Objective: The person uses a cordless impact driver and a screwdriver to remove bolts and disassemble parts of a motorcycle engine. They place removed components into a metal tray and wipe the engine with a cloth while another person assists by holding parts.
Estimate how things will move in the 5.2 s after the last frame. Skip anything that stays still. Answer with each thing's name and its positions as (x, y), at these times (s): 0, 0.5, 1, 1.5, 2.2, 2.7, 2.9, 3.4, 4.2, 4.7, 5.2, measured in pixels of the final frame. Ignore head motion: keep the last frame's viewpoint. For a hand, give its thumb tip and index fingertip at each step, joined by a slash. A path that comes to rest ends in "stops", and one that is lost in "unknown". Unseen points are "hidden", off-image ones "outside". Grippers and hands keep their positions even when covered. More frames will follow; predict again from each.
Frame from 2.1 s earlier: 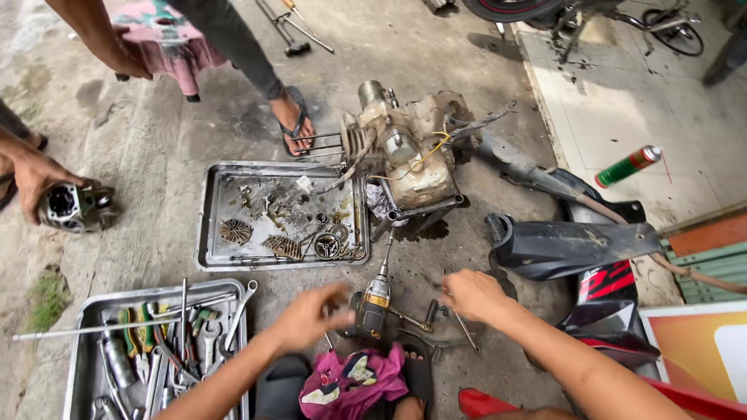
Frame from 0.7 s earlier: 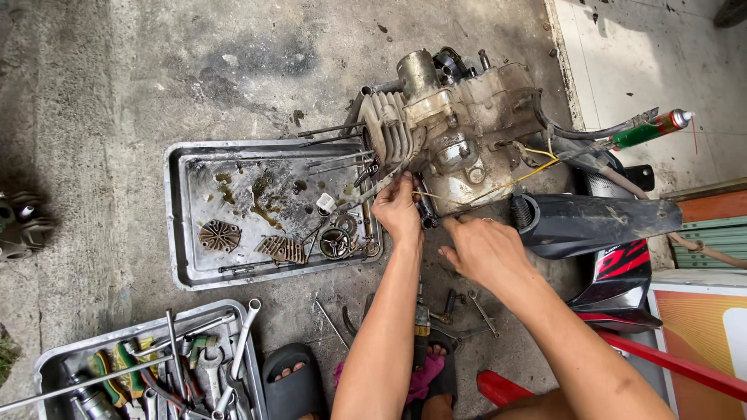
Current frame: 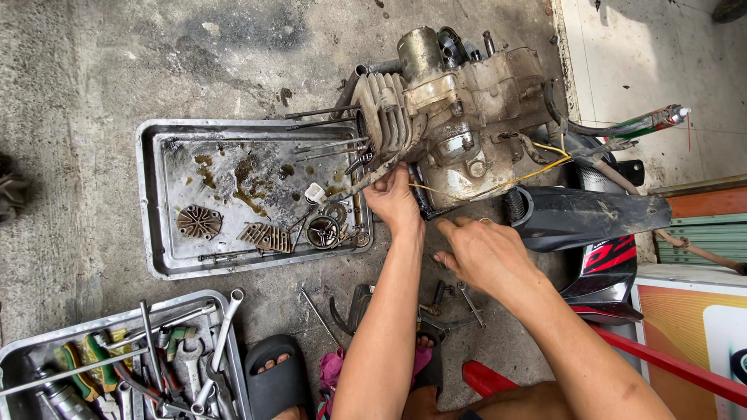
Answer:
magenta patterned cloth: (333, 369) (333, 369) (333, 369) (333, 369) (333, 369) (333, 369) (333, 369) (333, 369) (333, 369) (333, 369) (371, 395)
left hand: (404, 162)/(387, 164) (399, 167)/(378, 173) (357, 180)/(334, 163) (313, 182)/(292, 162) (410, 163)/(403, 165) (406, 162)/(400, 165) (404, 163)/(400, 167) (419, 178)/(407, 177) (418, 171)/(414, 179) (415, 172)/(416, 180) (437, 233)/(419, 224)
right hand: (442, 256)/(440, 229) (441, 260)/(436, 231) (435, 263)/(429, 232) (426, 260)/(420, 232) (431, 246)/(428, 225) (439, 205)/(432, 196) (446, 206)/(434, 199) (467, 209)/(458, 202) (464, 213)/(455, 209) (463, 218)/(453, 214) (417, 392)/(421, 379)

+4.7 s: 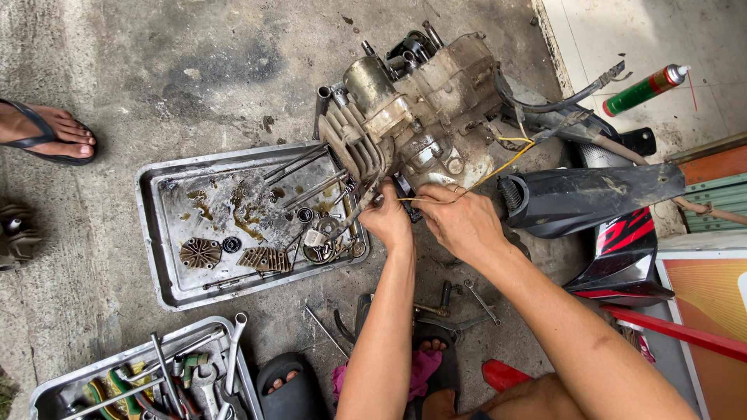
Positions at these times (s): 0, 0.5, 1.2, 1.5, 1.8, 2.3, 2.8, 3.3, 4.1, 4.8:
yellow and red screwdriver: hidden hidden hidden (291, 348) (289, 362) (295, 282) (287, 263) (274, 247) stops
cordless impact driver: (395, 326) (395, 326) (411, 295) (406, 313) (403, 324) (397, 313) stops
magenta patterned cloth: (420, 369) (368, 399) (398, 381) (364, 387) stops
left hand: (384, 175)/(388, 184) (402, 234)/(388, 227) (427, 317)/(393, 275) (411, 349)/(386, 297) (401, 361)/(380, 304) (279, 327)/(265, 289) (264, 303)/(254, 280) (246, 263)/(249, 271) (258, 244)/(262, 268) (255, 265)/(253, 261)
right hand: (430, 215)/(420, 212) (419, 396)/(422, 382) (333, 372)/(334, 354) (324, 377)/(322, 364) (290, 347)/(283, 345) (337, 230)/(329, 234) (331, 226)/(322, 220) (319, 230)/(305, 222) (281, 255)/(294, 235) (279, 258)/(278, 234)

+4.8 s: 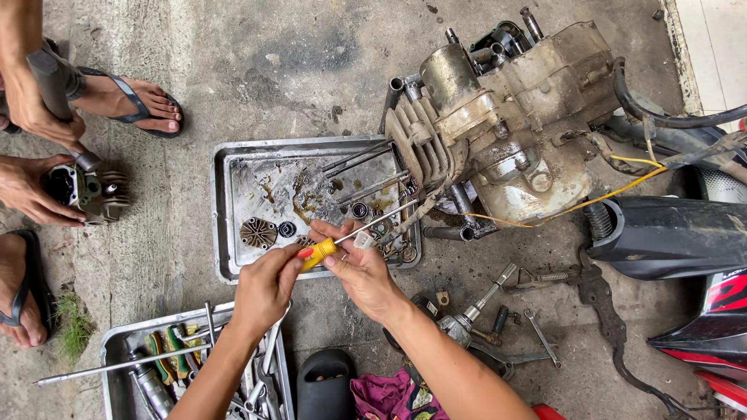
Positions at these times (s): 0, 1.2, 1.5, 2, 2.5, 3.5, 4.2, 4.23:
yellow and red screwdriver: (326, 247) (320, 250) (315, 258) (308, 255) (310, 256) (316, 260) (286, 287) (284, 289)
left hand: (303, 260)/(302, 256) (270, 257)/(291, 261) (305, 284)/(283, 255) (291, 278)/(276, 255) (282, 264)/(292, 250) (296, 259)/(307, 266) (267, 284)/(270, 309) (265, 288)/(269, 314)
right hand: (326, 259)/(329, 234) (313, 254)/(328, 240) (313, 237)/(337, 238) (312, 239)/(332, 236) (321, 240)/(338, 239) (324, 248)/(340, 241) (440, 206)/(437, 210) (443, 202)/(439, 208)

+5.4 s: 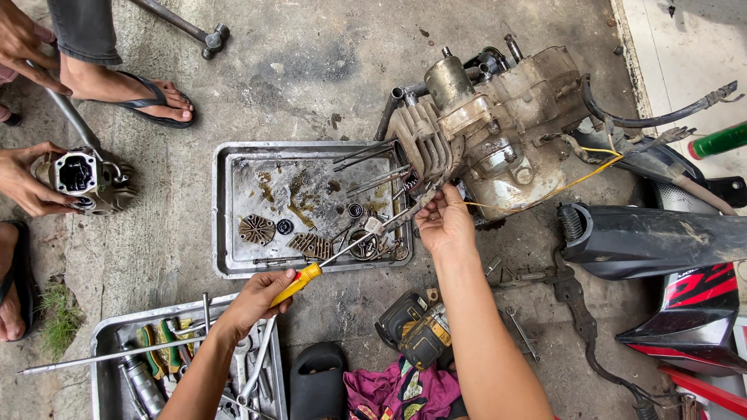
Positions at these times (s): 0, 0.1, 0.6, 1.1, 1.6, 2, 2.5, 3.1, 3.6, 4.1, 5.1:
yellow and red screwdriver: (310, 273) (309, 273) (310, 267) (335, 252) (331, 239) (326, 238) (333, 235) (333, 240) (331, 240) (332, 239) (322, 242)
left hand: (295, 268)/(298, 291) (295, 268)/(297, 292) (294, 266)/(299, 287) (325, 270)/(321, 258) (319, 254)/(311, 241) (312, 237)/(316, 257) (327, 248)/(320, 232) (316, 241)/(305, 238) (304, 255)/(313, 267) (321, 252)/(313, 257) (303, 266)/(289, 244)
right hand: (439, 184)/(443, 195) (440, 184)/(443, 194) (440, 188)/(438, 200) (417, 204)/(403, 197) (412, 203)/(398, 202) (382, 211)/(368, 213) (334, 253)/(331, 227) (336, 247)/(329, 230) (335, 247)/(331, 229) (338, 245)/(333, 223) (335, 238)/(347, 229)

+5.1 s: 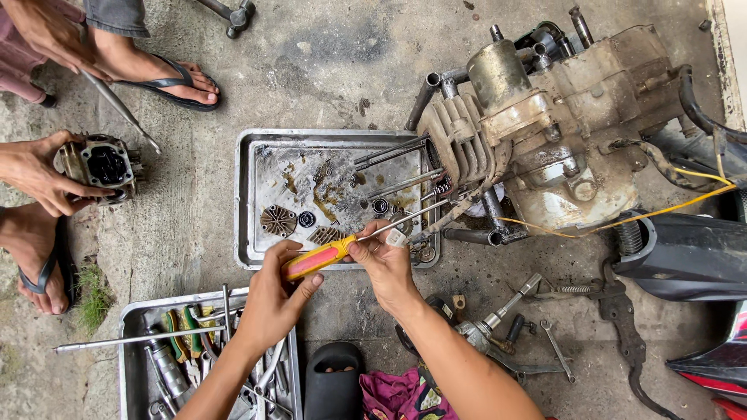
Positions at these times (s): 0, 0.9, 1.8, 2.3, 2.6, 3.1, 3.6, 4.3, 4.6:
yellow and red screwdriver: (337, 249) (341, 243) (351, 241) (349, 240) (347, 242) (348, 240) (351, 237) (340, 233) (340, 234)
steel socket wrench: hidden hidden hidden (51, 216) (54, 140) (107, 129) (102, 130) hidden hidden
left hand: (315, 274)/(302, 249) (289, 257)/(305, 289) (212, 325)/(221, 325) (10, 226)/(11, 230) (44, 174)/(21, 166) (66, 130)/(64, 144) (81, 122)/(81, 148) (256, 238)/(255, 207) (301, 260)/(291, 214)

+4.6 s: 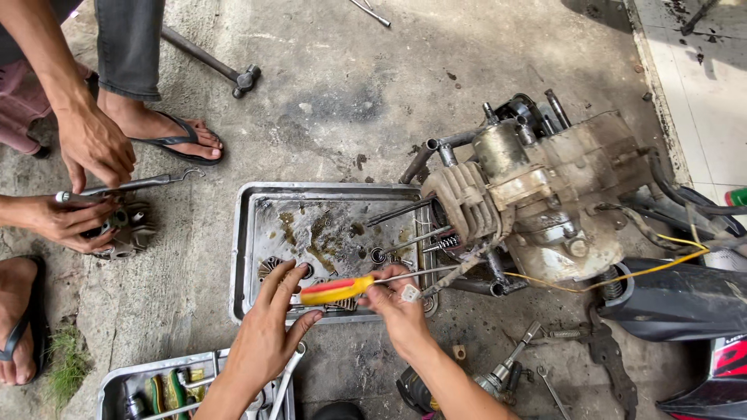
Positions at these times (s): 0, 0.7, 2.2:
yellow and red screwdriver: (354, 286) (354, 291) (347, 300)
left hand: (320, 315)/(309, 267) (324, 319)/(324, 295) (327, 334)/(312, 303)
right hand: (371, 289)/(381, 275) (363, 300)/(368, 266) (359, 293)/(374, 282)

